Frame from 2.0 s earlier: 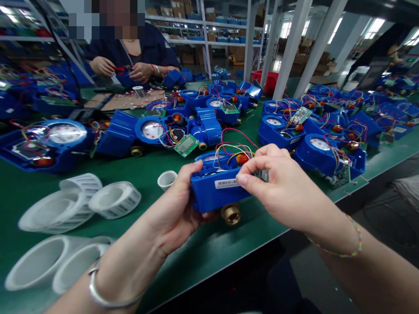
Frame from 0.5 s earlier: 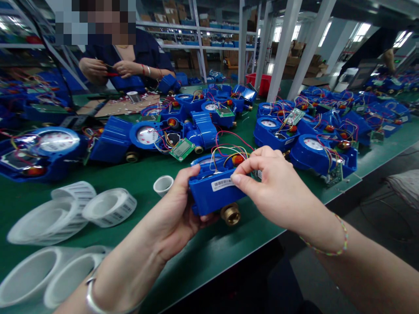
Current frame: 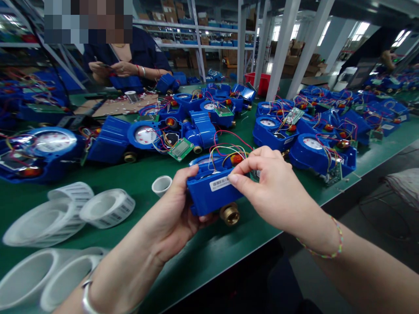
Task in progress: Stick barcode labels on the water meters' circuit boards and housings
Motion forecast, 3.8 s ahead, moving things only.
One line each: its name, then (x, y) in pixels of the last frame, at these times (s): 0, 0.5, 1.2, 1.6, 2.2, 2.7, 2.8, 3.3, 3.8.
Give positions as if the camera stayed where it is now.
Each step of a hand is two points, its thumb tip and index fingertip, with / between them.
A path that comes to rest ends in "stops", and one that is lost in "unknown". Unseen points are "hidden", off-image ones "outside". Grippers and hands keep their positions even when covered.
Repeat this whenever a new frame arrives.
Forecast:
blue water meter: (215, 186) (216, 182) (218, 183) (216, 191) (206, 182) (203, 184) (204, 183) (209, 185) (210, 182)
white barcode label: (220, 183) (219, 179) (222, 184) (222, 202) (206, 179) (203, 182) (204, 181) (210, 185) (214, 181)
green circuit board: hidden hidden (252, 161) (256, 175) (244, 161) (250, 153) (251, 148) (245, 141) (228, 136)
left hand: (201, 170)/(212, 174) (198, 172)/(209, 175) (198, 178)/(206, 178) (200, 185)/(203, 187) (186, 168)/(200, 180) (189, 170)/(194, 175) (189, 170)/(194, 175) (193, 168)/(198, 175) (195, 166)/(202, 177)
right hand: (233, 177)/(232, 185) (221, 183)/(238, 158) (223, 182)/(249, 154) (272, 203)/(284, 188) (246, 182)/(267, 147) (252, 177)/(287, 138) (253, 175)/(289, 133) (248, 168)/(280, 129) (234, 159)/(259, 128)

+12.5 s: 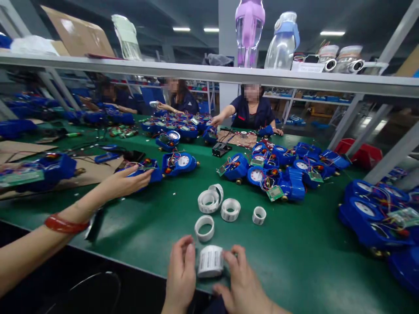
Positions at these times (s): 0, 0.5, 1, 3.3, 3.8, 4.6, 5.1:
blue water meter: (293, 183) (293, 183) (293, 183) hidden (285, 179) (291, 225) (281, 223)
green circuit board: (275, 193) (275, 193) (275, 193) hidden (268, 184) (277, 201) (263, 223)
roll of barcode labels: (210, 261) (226, 235) (230, 207) stops
loose loop of barcode labels: (204, 229) (203, 217) (202, 222) (228, 189) stops
left hand: (192, 244)/(192, 239) (207, 220)/(206, 210) (210, 215)/(211, 205) unknown
right hand: (227, 292)/(220, 258) (227, 231)/(229, 227) (242, 223)/(239, 210) unknown

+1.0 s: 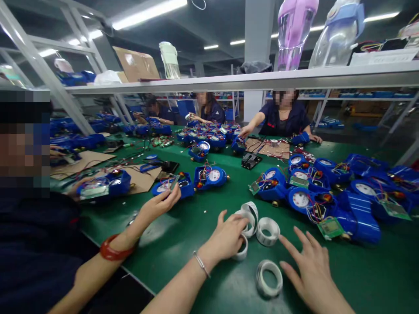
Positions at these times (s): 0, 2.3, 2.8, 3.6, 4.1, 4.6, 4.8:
blue water meter: (355, 216) hidden (345, 202) (366, 277) (346, 268) (346, 263) (348, 265)
green circuit board: (330, 228) hidden (320, 207) (337, 235) (320, 265) (343, 295) (346, 294)
loose loop of barcode labels: (240, 247) (278, 219) stops

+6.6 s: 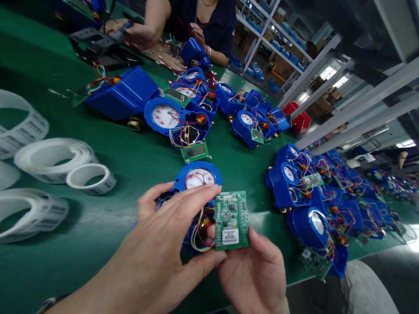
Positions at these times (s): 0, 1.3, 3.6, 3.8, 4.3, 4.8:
green circuit board: (232, 220) (236, 236) (246, 231) (246, 230) (245, 228) (243, 220)
roll of barcode labels: (29, 216) (3, 238) hidden hidden hidden hidden
left hand: (217, 241)/(218, 193) (9, 250)/(12, 257) unknown
right hand: (248, 231)/(234, 214) (250, 247)/(235, 226) (257, 240)/(243, 228) (258, 238)/(242, 227) (258, 236)/(243, 226) (253, 228)/(241, 220)

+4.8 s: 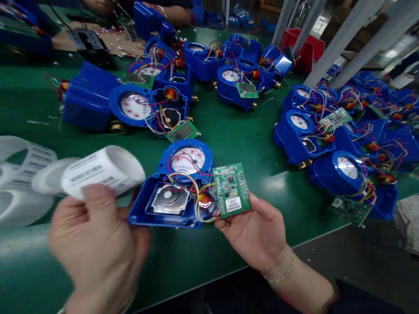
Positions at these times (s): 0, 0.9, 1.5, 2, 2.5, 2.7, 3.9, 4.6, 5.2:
green circuit board: (232, 189) (236, 162) (237, 161) (240, 171) (234, 184) stops
roll of barcode labels: hidden hidden hidden (123, 171) (125, 229) (132, 241) (141, 250) (136, 240) (130, 252)
right hand: (247, 194)/(233, 189) (249, 170)/(242, 158) (250, 171)/(245, 158) (253, 175)/(248, 167) (188, 273)/(187, 229) (166, 272)/(150, 246) (148, 261)/(151, 288) (157, 272)/(149, 271) (140, 287)/(148, 288)

